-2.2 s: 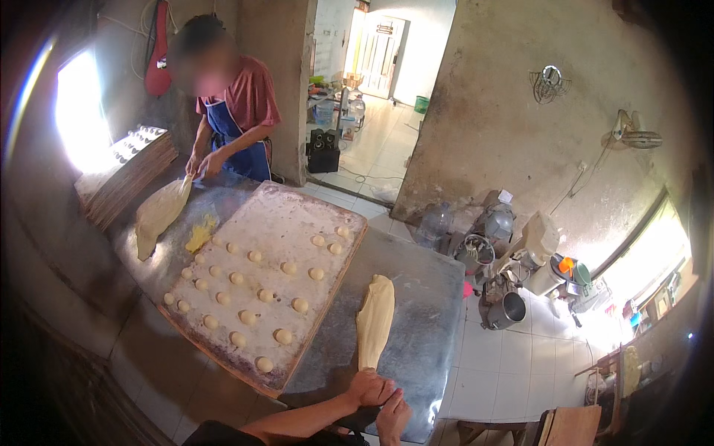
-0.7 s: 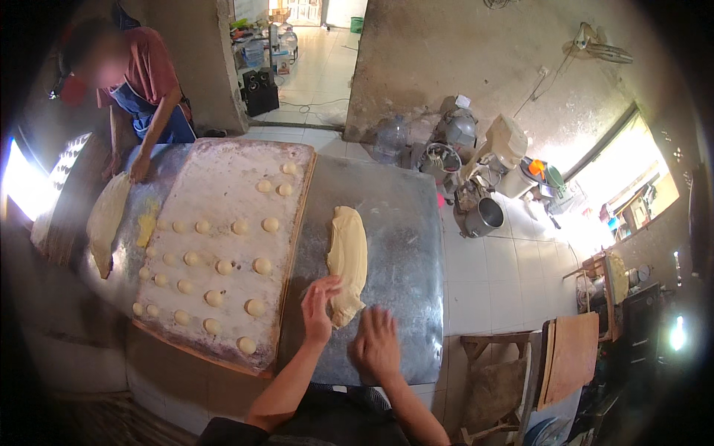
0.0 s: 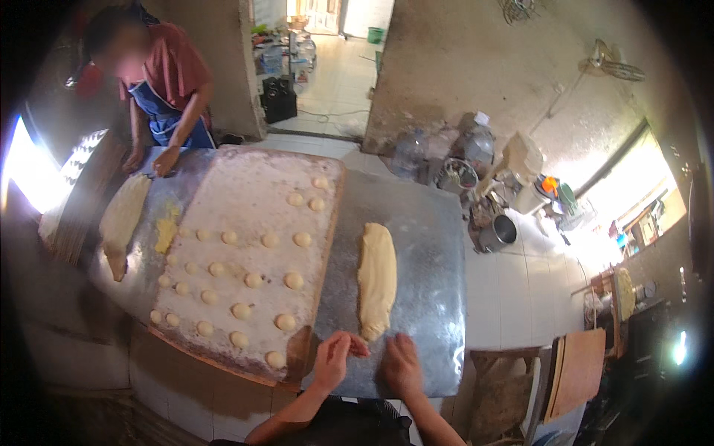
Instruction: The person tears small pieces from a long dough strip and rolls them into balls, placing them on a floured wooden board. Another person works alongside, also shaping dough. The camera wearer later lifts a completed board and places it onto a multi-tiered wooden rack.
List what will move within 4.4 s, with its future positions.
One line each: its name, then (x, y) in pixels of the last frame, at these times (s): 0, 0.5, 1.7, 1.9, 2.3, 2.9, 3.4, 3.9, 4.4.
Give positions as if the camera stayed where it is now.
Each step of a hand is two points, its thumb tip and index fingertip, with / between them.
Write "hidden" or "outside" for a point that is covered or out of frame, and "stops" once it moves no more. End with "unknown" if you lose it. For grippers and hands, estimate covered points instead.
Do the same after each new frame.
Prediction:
small dough ball: hidden (413, 322) (360, 131) (325, 163) stops
small dough ball: hidden hidden hidden hidden (383, 342) (414, 363) hidden hidden hidden
left hand: (346, 335)/(359, 343) (349, 341)/(360, 348) (382, 331)/(377, 323) (376, 341)/(372, 334) (392, 376)/(394, 357) (410, 352)/(407, 354) (391, 321)/(383, 329) (387, 322)/(380, 340) (392, 332)/(376, 342)
right hand: (394, 352)/(398, 333) (405, 308)/(422, 291) (345, 132)/(355, 120) (345, 169)/(356, 163) (393, 327)/(367, 335) (411, 352)/(413, 362) (400, 349)/(407, 332) (405, 344)/(408, 333) (389, 334)/(376, 349)

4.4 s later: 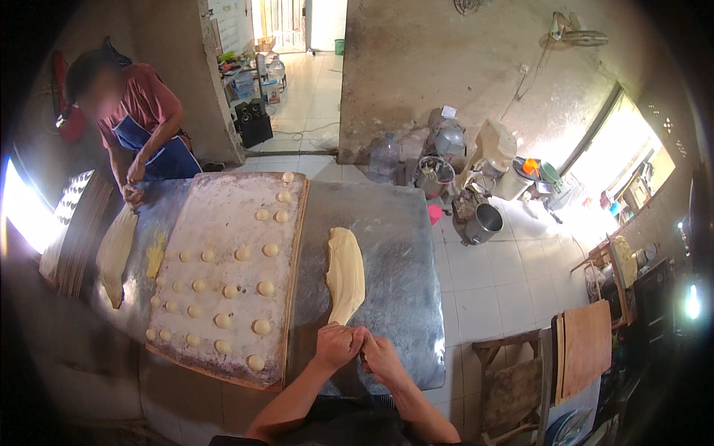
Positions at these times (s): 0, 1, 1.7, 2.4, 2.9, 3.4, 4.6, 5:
small dough ball: hidden hidden hidden (393, 318) (306, 178) (259, 197) stops
left hand: (365, 329)/(353, 341) (358, 348)/(350, 349) (336, 336)/(338, 342) (331, 340)/(333, 345) (351, 338)/(343, 327) (356, 338)/(354, 335) (302, 300)/(309, 315) (355, 303)/(356, 306)
right hand: (366, 333)/(355, 348) (387, 348)/(391, 326) (380, 304)/(396, 283) (404, 316)/(411, 300) (295, 186)/(299, 176) (386, 317)/(376, 336) (370, 365)/(373, 348) (350, 309)/(340, 313)

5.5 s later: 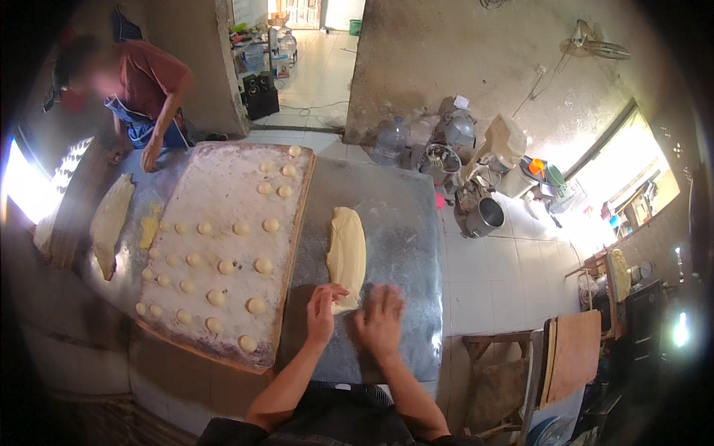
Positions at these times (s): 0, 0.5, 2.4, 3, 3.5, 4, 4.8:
long dough strip: (347, 256) (344, 258) (340, 275) (340, 257) (345, 257) (348, 257) (346, 250)
left hand: (325, 290)/(344, 297) (323, 312)/(335, 318) (345, 329)/(339, 318) (384, 344)/(386, 331) (377, 326)/(368, 328) (362, 315)/(359, 321) (368, 306)/(367, 300)
right hand: (363, 313)/(380, 291) (381, 338)/(388, 317) (295, 171)/(311, 154) (381, 317)/(361, 321) (383, 346)/(390, 341) (380, 331)/(395, 309) (375, 354)/(380, 353)

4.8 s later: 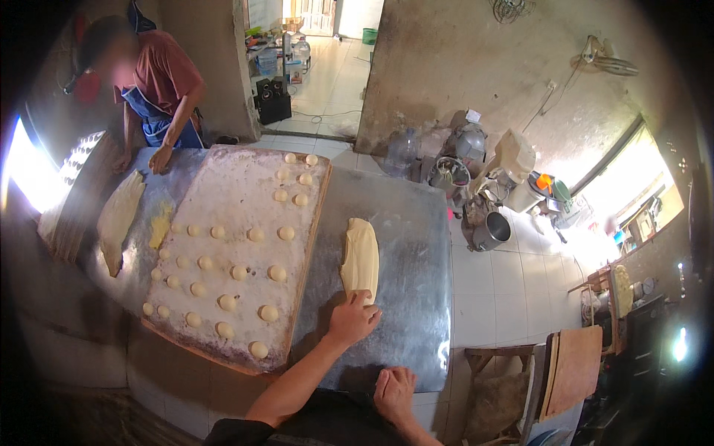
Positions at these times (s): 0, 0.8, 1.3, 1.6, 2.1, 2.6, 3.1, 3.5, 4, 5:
long dough strip: (360, 261) (361, 271) (361, 270) (360, 270) (355, 273) (355, 271) (375, 248) (365, 269) (363, 269) (360, 276)
small dough ball: hidden hidden hidden hidden hidden (402, 334) (268, 171) (249, 189) stops
left hand: (379, 317)/(377, 311) (392, 326)/(389, 329) (361, 310)/(355, 308) (350, 313)/(351, 309) (352, 333)/(354, 331) (354, 328)/(343, 315) (372, 325)/(368, 323) (369, 352)/(369, 333) (396, 346)/(382, 350) (408, 332)/(408, 336)
right hand: (383, 364)/(388, 363) (400, 331)/(392, 344) (374, 359)/(383, 336) (372, 349)/(382, 328) (386, 320)/(399, 301) (405, 338)/(418, 327) (287, 167)/(294, 158) (379, 327)/(369, 340) (393, 359)/(392, 365) (412, 329)/(404, 342)

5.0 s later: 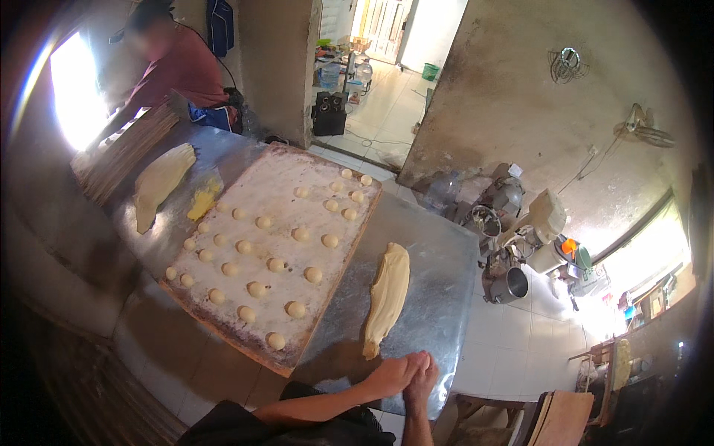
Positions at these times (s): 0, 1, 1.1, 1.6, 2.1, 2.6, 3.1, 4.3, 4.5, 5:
left hand: (420, 357)/(417, 363) (356, 321)/(358, 316) (371, 324)/(377, 317) (397, 336)/(392, 337) (367, 341)/(371, 345) (353, 333)/(356, 339) (367, 342)/(369, 351) (369, 352)/(370, 340) (380, 388)/(395, 365) (402, 368)/(388, 372)
right hand: (424, 355)/(412, 366) (391, 383)/(396, 374) (394, 354)/(396, 347) (394, 372)/(409, 359) (387, 367)/(400, 349) (403, 339)/(424, 321) (405, 352)/(415, 337) (390, 324)/(377, 336) (384, 350)/(362, 353) (390, 384)/(388, 390)

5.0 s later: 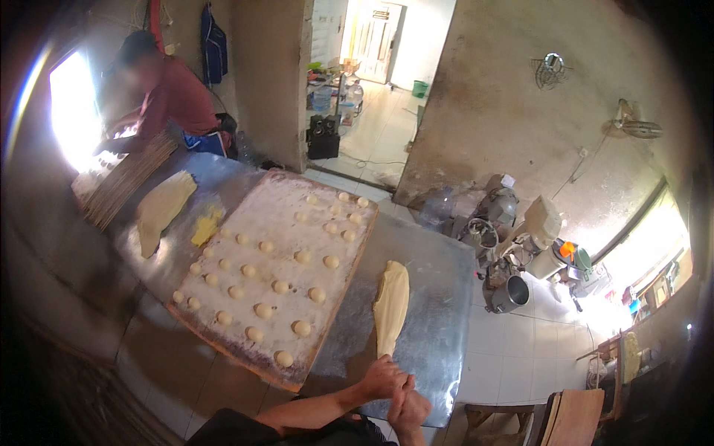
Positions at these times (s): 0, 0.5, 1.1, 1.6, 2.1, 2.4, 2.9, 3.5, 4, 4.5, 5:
small dough ball: hidden hidden hidden hidden hidden hidden (416, 371) (322, 191) stops
left hand: (408, 380)/(396, 384) (402, 379)/(407, 370) (400, 350)/(391, 356) (388, 361)/(381, 355) (372, 356)/(371, 355) (363, 355)/(364, 356) (388, 370)/(377, 354) (385, 372)/(387, 356) (412, 395)/(419, 381) (406, 370)/(395, 375) (400, 376)/(401, 367)
right hand: (397, 394)/(396, 400) (387, 386)/(397, 369) (403, 401)/(401, 406) (410, 373)/(431, 360) (391, 377)/(411, 359) (403, 379)/(425, 361) (409, 368)/(419, 364) (360, 222)/(369, 212) (394, 367)/(384, 376) (417, 397)/(413, 401) (405, 415)/(408, 405)

